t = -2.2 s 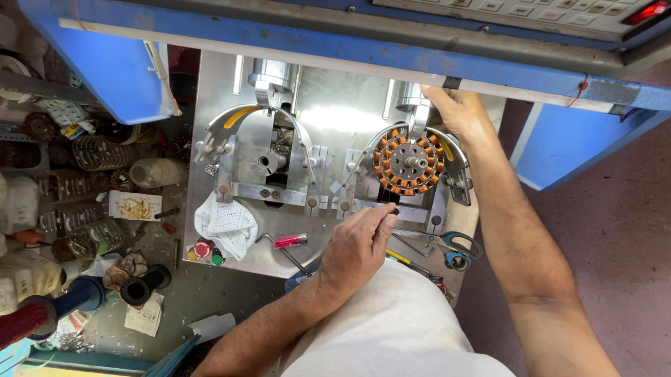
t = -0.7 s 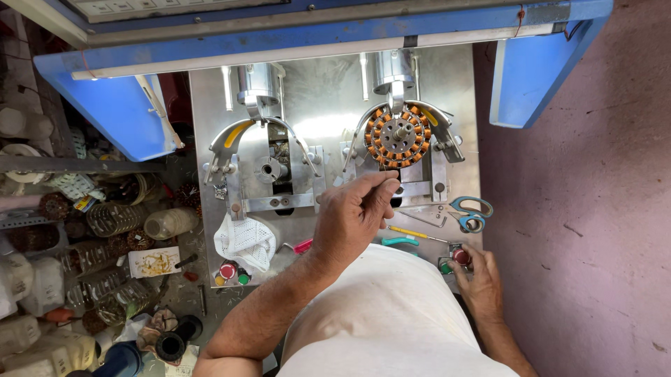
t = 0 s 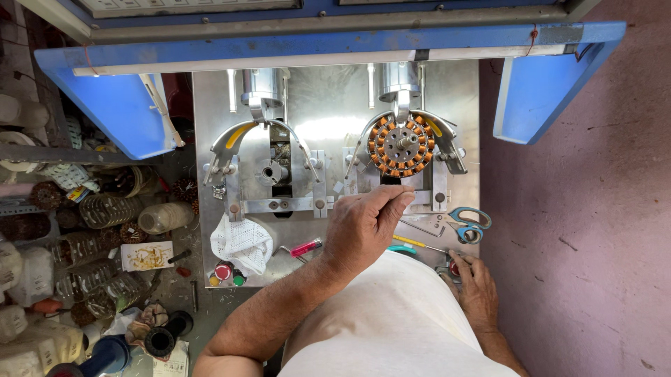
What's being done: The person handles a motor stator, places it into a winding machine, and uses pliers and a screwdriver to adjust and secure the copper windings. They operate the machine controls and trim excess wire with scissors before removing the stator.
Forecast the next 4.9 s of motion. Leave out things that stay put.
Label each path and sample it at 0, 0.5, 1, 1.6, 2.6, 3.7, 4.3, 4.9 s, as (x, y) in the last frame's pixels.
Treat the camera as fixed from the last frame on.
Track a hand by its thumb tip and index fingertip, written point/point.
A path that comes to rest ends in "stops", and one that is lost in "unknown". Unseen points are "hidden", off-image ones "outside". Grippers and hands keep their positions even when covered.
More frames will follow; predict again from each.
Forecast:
blue-handled scissors: (457, 221) (457, 221) (457, 221) (457, 221) (456, 212) (457, 211) (477, 233) (425, 191)
left hand: (411, 198)/(407, 190) (419, 198)/(417, 192) (411, 197)/(410, 182) (447, 162)/(446, 143) (344, 199)/(344, 187) (341, 198)/(343, 188) (341, 196)/(342, 187) (337, 197)/(337, 190)
right hand: (439, 279)/(451, 251) (444, 278)/(454, 249) (448, 276)/(455, 250) (452, 278)/(456, 252) (473, 236)/(473, 222) (481, 239)/(478, 212) (488, 273)/(483, 243) (435, 239)/(431, 205)

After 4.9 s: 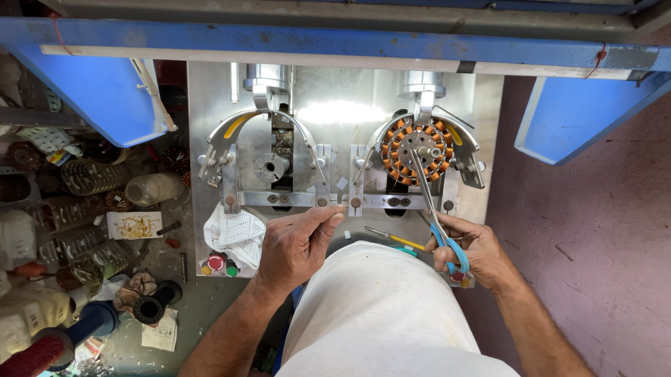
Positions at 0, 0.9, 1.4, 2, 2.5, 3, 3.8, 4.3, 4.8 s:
blue-handled scissors: (436, 222) (430, 218) (431, 221) (467, 275) (455, 263) (442, 280) stops
left hand: (340, 220)/(341, 209) (338, 222)/(339, 212) (339, 225)/(339, 217) (338, 252)/(337, 237) (365, 284)/(361, 274) (371, 289)/(366, 280) (403, 282)/(401, 270) (402, 275)/(404, 263) (398, 279)/(399, 270)
right hand: (436, 257)/(434, 217) (432, 251)/(430, 214) (433, 254)/(432, 215) (467, 301)/(461, 248) (466, 266)/(446, 236) (453, 248)/(451, 224) (417, 285)/(417, 277) (406, 274)/(413, 266) (403, 271)/(399, 259)

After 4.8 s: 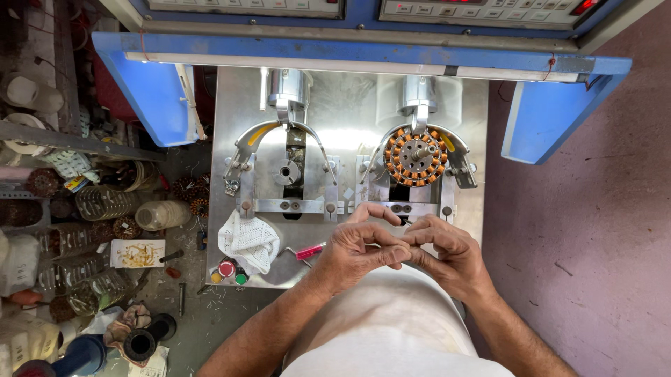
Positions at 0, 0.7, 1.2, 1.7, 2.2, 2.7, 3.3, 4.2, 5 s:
left hand: (399, 254)/(400, 249) (357, 219)/(361, 201) (317, 219)/(322, 210) (319, 226)/(323, 216) (356, 250)/(359, 245) (359, 252)/(362, 248) (361, 254)/(364, 250) (363, 252)/(366, 247) (364, 249)/(367, 246)
right hand: (404, 256)/(400, 243) (411, 169)/(410, 164) unknown

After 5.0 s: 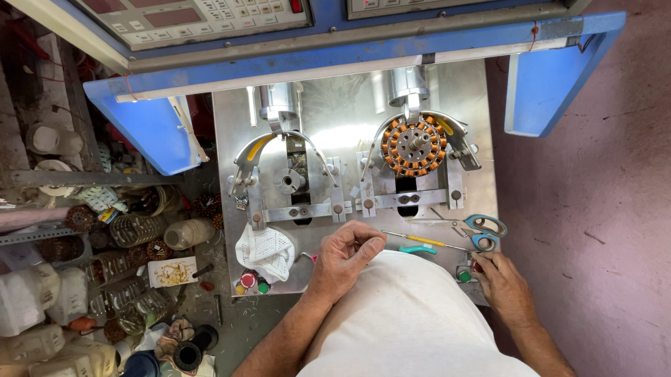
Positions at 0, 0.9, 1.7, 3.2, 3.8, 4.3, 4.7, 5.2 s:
left hand: (379, 245)/(382, 241) (379, 245)/(382, 241) (378, 238)/(381, 234) (381, 105)/(363, 102) (400, 120)/(386, 94) (398, 146)/(395, 133) (411, 161)/(412, 162) (416, 160)/(416, 156)
right hand: (472, 278)/(474, 257) (472, 278)/(475, 258) (472, 278)/(475, 258) (475, 137)/(482, 133) (445, 105)/(454, 101) (432, 113)/(436, 109) (395, 128)/(384, 118) (435, 152)/(436, 137)

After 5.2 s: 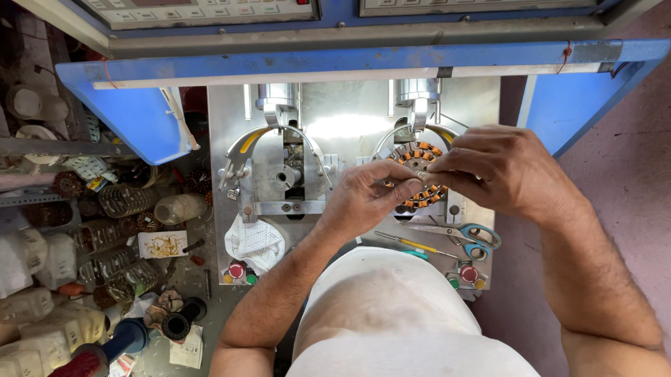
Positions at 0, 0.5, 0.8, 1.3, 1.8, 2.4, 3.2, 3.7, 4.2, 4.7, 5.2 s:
left hand: (415, 188)/(416, 182) (416, 170)/(418, 167) (414, 167)/(418, 164) (404, 146)/(411, 142) (388, 145)/(394, 139) (422, 134)/(430, 129) (393, 163)/(392, 164) (391, 168)/(394, 166) (385, 176)/(391, 164) (380, 186)/(391, 167) (362, 225)/(364, 212)
right hand: (437, 180)/(440, 165) (445, 163)/(431, 158) (447, 153)/(429, 155) (431, 131)/(426, 114) (395, 106)/(395, 104) (414, 163)/(421, 160) (420, 142)/(422, 138) (417, 149)/(421, 146) (419, 145)/(419, 143) (404, 141)/(411, 139) (443, 176)/(437, 162)

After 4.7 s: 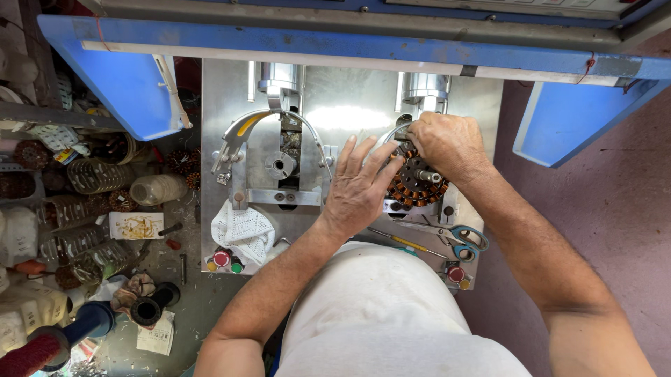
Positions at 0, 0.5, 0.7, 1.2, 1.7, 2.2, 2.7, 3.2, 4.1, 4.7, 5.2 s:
metal hex key: (435, 228) (435, 228) (435, 228) (435, 228) (435, 228) (435, 228) (423, 242) (441, 229) (442, 216) stops
left hand: (384, 178)/(398, 159) (362, 215)/(364, 202) (383, 225)/(383, 206) (397, 211)/(391, 192) (401, 194)/(399, 183) (397, 186)/(392, 179) (399, 186)/(394, 181) (403, 193)/(398, 186) (403, 193)/(401, 184) stops
right hand: (410, 135)/(417, 133) (448, 172)/(443, 158) (444, 206)/(446, 194) (440, 268)/(442, 259) (435, 265)/(439, 259) (427, 262)/(437, 259) (420, 264)/(432, 261) (445, 248)/(441, 236) (446, 223)/(440, 211) stops

